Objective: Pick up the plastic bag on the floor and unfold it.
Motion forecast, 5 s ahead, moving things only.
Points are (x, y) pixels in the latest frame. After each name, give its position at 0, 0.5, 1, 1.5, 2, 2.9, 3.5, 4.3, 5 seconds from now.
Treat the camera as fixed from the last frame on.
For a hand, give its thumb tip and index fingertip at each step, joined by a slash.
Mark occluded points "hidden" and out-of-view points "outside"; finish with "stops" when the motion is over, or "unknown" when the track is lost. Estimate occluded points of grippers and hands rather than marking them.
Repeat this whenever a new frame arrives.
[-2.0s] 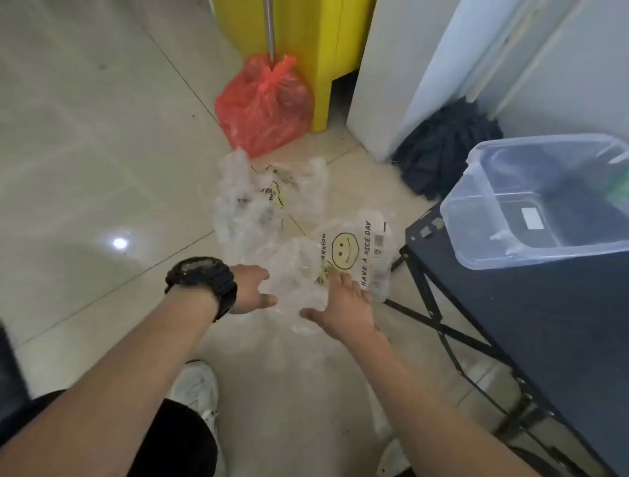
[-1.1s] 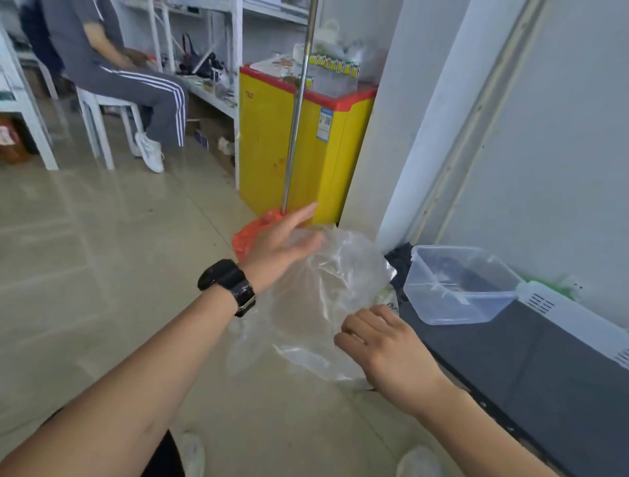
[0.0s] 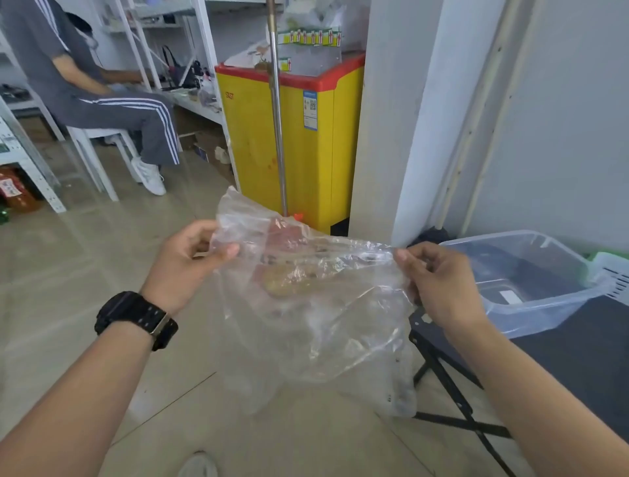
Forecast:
clear plastic bag with large yellow smiley: (310, 300) (310, 324) (328, 344) (313, 325) (278, 328) (310, 343) (330, 331) (298, 278) (280, 331)
left hand: (239, 247)/(235, 232) (274, 255)/(258, 261) (296, 274)/(294, 279) (251, 249)/(251, 246) (172, 232)/(172, 229) (246, 280)/(243, 284) (294, 294)/(295, 294) (219, 263)/(223, 275) (197, 284)/(210, 262)
right hand: (398, 248)/(394, 264) (353, 302)/(353, 294) (374, 294)/(378, 295) (384, 292)/(388, 303) (421, 325)/(419, 314) (352, 272)/(363, 242) (337, 234)/(336, 241) (412, 274)/(466, 276) (349, 330)/(331, 313)

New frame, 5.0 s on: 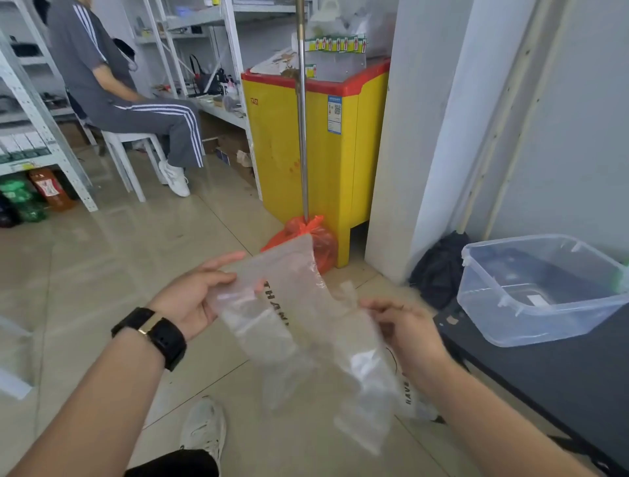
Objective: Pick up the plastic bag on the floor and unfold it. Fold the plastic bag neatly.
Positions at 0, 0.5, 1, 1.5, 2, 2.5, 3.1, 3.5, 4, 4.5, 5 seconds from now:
clear plastic bag with large yellow smiley: (310, 325) (355, 286) (355, 335) (349, 335) (351, 329) (328, 372) (329, 362) (367, 342) (345, 328) (336, 335) (356, 378)
left hand: (235, 276)/(245, 257) (236, 296)/(263, 276) (263, 270)/(255, 253) (264, 284)/(267, 262) (271, 265)/(272, 267) (344, 283)/(347, 293) (303, 252)/(297, 262) (302, 276)/(289, 287) (303, 270)/(295, 274) (282, 255)/(268, 275) (368, 289)/(369, 270)
right hand: (377, 326)/(360, 309) (432, 278)/(420, 280) (427, 275)/(434, 259) (433, 290)/(430, 268) (444, 285)/(446, 287) (339, 306)/(345, 311) (370, 329)/(375, 322) (413, 296)/(414, 300) (397, 301)/(400, 307) (396, 302)/(395, 313) (362, 328)/(357, 317)

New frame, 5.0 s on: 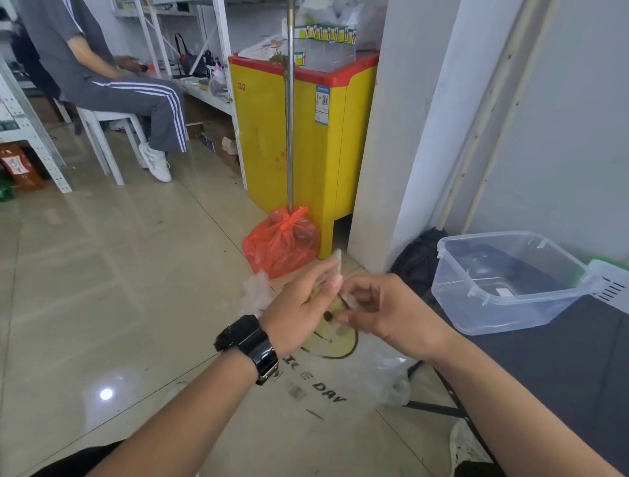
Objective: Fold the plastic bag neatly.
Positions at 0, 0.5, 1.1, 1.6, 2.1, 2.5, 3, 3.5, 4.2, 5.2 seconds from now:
clear plastic bag with large yellow smiley: (329, 359) (324, 353) (326, 328) (341, 351) (294, 282) (312, 277) (327, 270) (308, 234) (344, 240) (357, 283)
left hand: (344, 274)/(346, 257) (325, 266)/(331, 275) (316, 268)/(314, 270) (350, 285)/(346, 281) (221, 211)/(227, 215) (232, 219)/(237, 226) (257, 224)/(245, 253) (228, 216)/(230, 253) (269, 241)/(282, 257) (330, 273)/(334, 272)
right hand: (337, 312)/(332, 302) (359, 297)/(364, 261) (379, 275)/(381, 274) (338, 292)/(345, 282) (371, 299)/(371, 272) (384, 258)/(375, 262) (395, 254)/(394, 256) (440, 256)/(396, 260) (412, 248)/(403, 248) (418, 243)/(407, 245)

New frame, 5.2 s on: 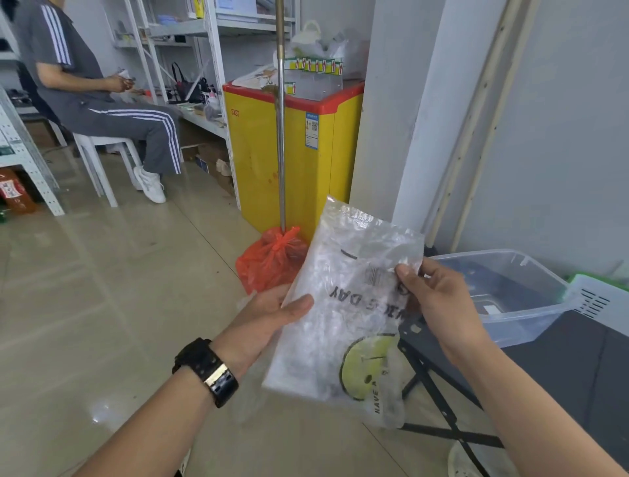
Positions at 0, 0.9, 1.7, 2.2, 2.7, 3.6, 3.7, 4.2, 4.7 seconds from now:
clear plastic bag with large yellow smiley: (344, 305) (330, 312) (328, 327) (330, 325) (341, 320) (314, 328) (314, 328) (317, 354) (325, 334)
left hand: (317, 296)/(322, 294) (285, 303)/(289, 280) (288, 291)/(283, 299) (282, 256)/(309, 272) (351, 349)/(342, 268) (263, 260)/(248, 291) (257, 261)/(246, 289) (283, 272)/(285, 290) (306, 279)/(303, 265)
right hand: (401, 265)/(391, 267) (374, 296)/(370, 278) (374, 293)/(375, 300) (354, 300)/(354, 288) (363, 296)/(371, 295) (383, 327)/(378, 309) (385, 324)/(381, 312) (353, 319)/(356, 287) (352, 299)/(361, 283)

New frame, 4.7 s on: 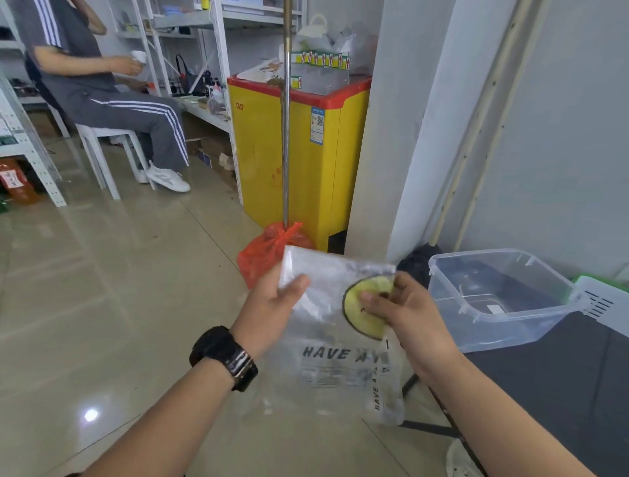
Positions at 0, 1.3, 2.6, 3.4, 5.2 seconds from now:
clear plastic bag with large yellow smiley: (329, 329) (356, 329) (350, 323) (330, 313) (340, 340)
left hand: (312, 274)/(309, 260) (297, 280)/(289, 307) (297, 290)/(285, 291) (313, 268)/(300, 294) (329, 290)/(358, 287)
right hand: (357, 295)/(367, 280) (419, 263)/(422, 264) (421, 263)/(421, 268) (381, 271)/(404, 267) (349, 283)/(332, 280)

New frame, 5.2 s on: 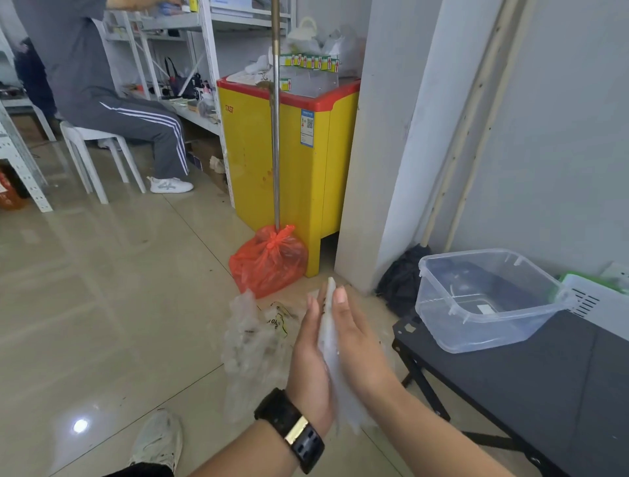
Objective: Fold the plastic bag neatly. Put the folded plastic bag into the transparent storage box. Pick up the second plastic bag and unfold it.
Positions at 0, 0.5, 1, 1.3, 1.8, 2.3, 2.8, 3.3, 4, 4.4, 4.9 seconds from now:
clear plastic bag with large yellow smiley: (330, 344) (334, 347) (338, 351) (346, 304) (472, 271) (476, 308) (474, 317) stops
clear plastic bag with small smiley: (362, 368) (362, 368) (362, 368) (362, 368) (362, 368) (362, 368) (362, 368) (334, 359) (289, 287) (316, 299) (281, 283)

